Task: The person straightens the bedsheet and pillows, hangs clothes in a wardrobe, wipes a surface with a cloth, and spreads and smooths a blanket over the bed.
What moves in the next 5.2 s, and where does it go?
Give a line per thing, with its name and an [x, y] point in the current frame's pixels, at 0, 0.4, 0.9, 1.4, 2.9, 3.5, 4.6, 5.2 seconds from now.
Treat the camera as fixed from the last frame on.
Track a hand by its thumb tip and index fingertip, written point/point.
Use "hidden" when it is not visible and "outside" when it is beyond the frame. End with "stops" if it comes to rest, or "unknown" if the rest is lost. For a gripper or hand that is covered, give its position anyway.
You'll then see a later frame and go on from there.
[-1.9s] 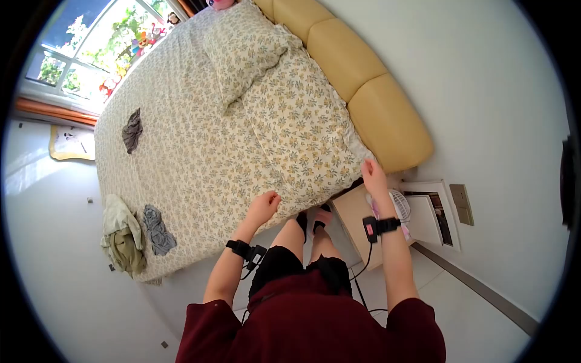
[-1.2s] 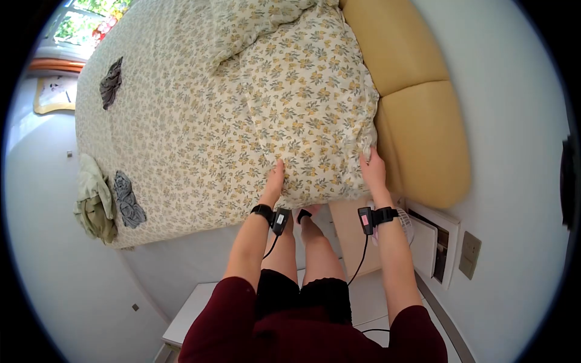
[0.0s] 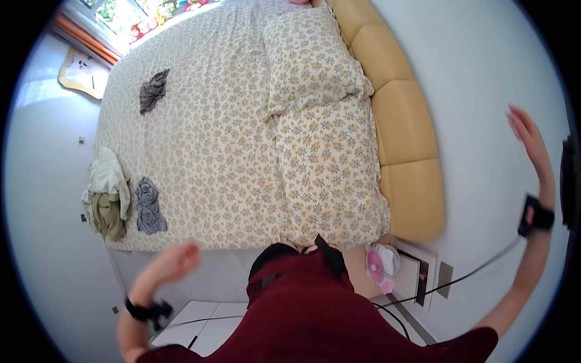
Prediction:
floral pillow: [329, 172] [329, 172] [329, 172] [329, 172] [326, 144] [281, 143] [267, 144] [267, 144]
floral bedsheet: [209, 136] [209, 136] [209, 136] [209, 136] [209, 136] [209, 136] [211, 94] [221, 94]
left hand: [200, 261]/[198, 251] [249, 77]/[251, 81] [277, 88]/[270, 97] [284, 90]/[285, 91] [291, 151]/[281, 158] [240, 163]/[240, 164] [320, 159]/[318, 145] [349, 134]/[353, 132]
right hand: [513, 128]/[508, 119] [356, 67]/[362, 64] [341, 72]/[351, 72] [336, 65]/[334, 62] [361, 145]/[372, 142] [326, 160]/[326, 159] [356, 197]/[366, 193] [358, 215]/[362, 218]

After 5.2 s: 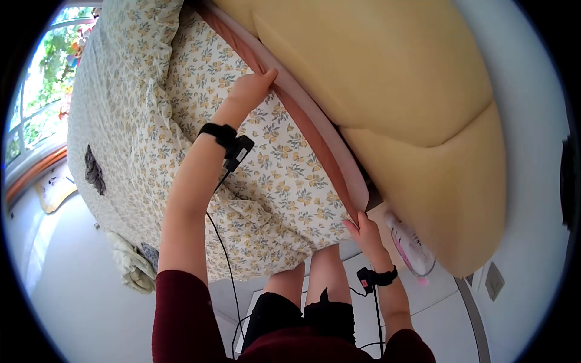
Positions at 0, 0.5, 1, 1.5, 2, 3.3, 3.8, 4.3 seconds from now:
floral pillow: [159, 177] [159, 177] [159, 177] [159, 177] [181, 201] [240, 149] [242, 137] [242, 137]
floral bedsheet: [113, 154] [115, 156] [112, 165] [146, 121] stops
left hand: [264, 88]/[272, 78] [271, 86]/[270, 81] [313, 144]/[302, 113] [180, 211]/[164, 205] [181, 242]/[184, 236] [268, 232]/[239, 210] [222, 304]/[214, 294] [212, 339]/[209, 334]
right hand: [344, 222]/[355, 221] [356, 198]/[362, 196] [333, 210]/[348, 187] [258, 226]/[262, 201] [231, 222]/[232, 201] [296, 203]/[299, 168] [274, 271]/[271, 237] [193, 323]/[177, 311]

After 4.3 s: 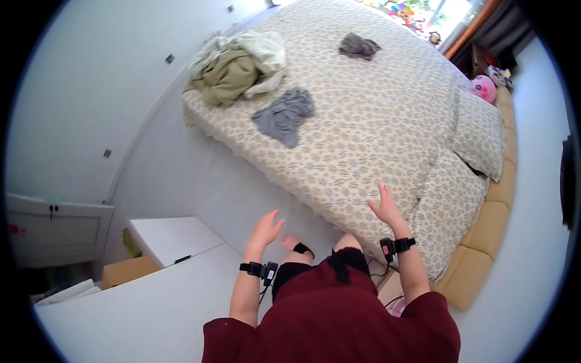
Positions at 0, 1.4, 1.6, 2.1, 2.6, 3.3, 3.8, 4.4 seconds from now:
left hand: [283, 221]/[277, 211] [135, 74]/[137, 73] [141, 62]/[143, 61] [162, 29]/[164, 29] outside outside outside outside
right hand: [369, 203]/[381, 184] [175, 46]/[184, 37] [185, 43]/[194, 35] [193, 15]/[198, 11] outside outside outside outside

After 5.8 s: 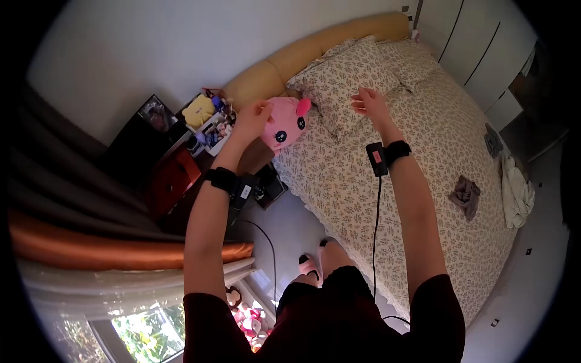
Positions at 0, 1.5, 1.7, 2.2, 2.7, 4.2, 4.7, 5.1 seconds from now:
floral pillow: [345, 83] [380, 100] [405, 133] [403, 121] stops
floral bedsheet: [436, 181] [436, 181] [436, 181] [371, 94] [365, 93] [356, 138] [347, 145] [443, 163]
left hand: [272, 107]/[272, 109] [343, 114]/[340, 121] [349, 119]/[348, 120] [320, 100]/[316, 97] [318, 96]/[316, 96] [337, 141]/[338, 129] [308, 165]/[293, 160] [381, 132]/[377, 125]
right hand: [360, 88]/[357, 90] [397, 111]/[401, 111] [425, 149]/[429, 154] [371, 125]/[375, 117] [367, 131]/[379, 133] [339, 156]/[345, 146] [332, 183]/[332, 180] [419, 198]/[425, 204]

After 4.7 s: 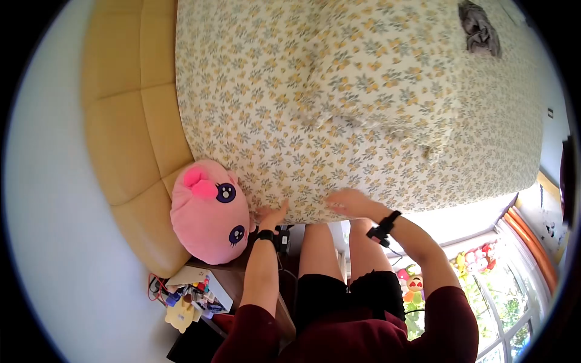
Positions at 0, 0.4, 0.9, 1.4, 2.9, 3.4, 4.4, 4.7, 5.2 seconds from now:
floral pillow: [386, 68] [386, 68] [351, 29] [206, 42] [219, 38] stops
taupe gray garment: [478, 30] [478, 30] [478, 30] [478, 30] [478, 30] [478, 30] [482, 30] [484, 37] [501, 117]
floral bedsheet: [290, 127] [365, 54] stops
left hand: [286, 202]/[265, 208] [324, 81]/[297, 66] [282, 41]/[264, 35] [169, 121]/[164, 115] [374, 165]/[363, 133] [417, 174]/[402, 145] [500, 57]/[498, 40] [504, 68]/[498, 54] [513, 160]/[509, 152]
right hand: [337, 210]/[333, 204] [458, 115]/[465, 109] [428, 67]/[424, 63] [275, 136]/[277, 103] [444, 150]/[455, 136] [489, 190]/[500, 186] [523, 150]/[530, 147] [524, 140]/[527, 133] [526, 162]/[530, 160]

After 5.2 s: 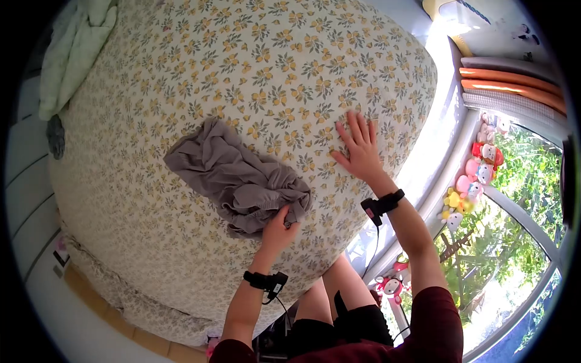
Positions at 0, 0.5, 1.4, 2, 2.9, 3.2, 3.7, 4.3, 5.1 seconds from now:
taupe gray garment: [238, 180] [279, 221] [360, 188] [332, 139] hidden hidden hidden hidden hidden
left hand: [296, 222]/[291, 204] [321, 271]/[314, 253] [392, 227]/[364, 205] [369, 119]/[349, 104] unknown
right hand: [344, 147]/[355, 118] [421, 222]/[432, 200] [392, 20]/outside [397, 51]/[402, 27] unknown

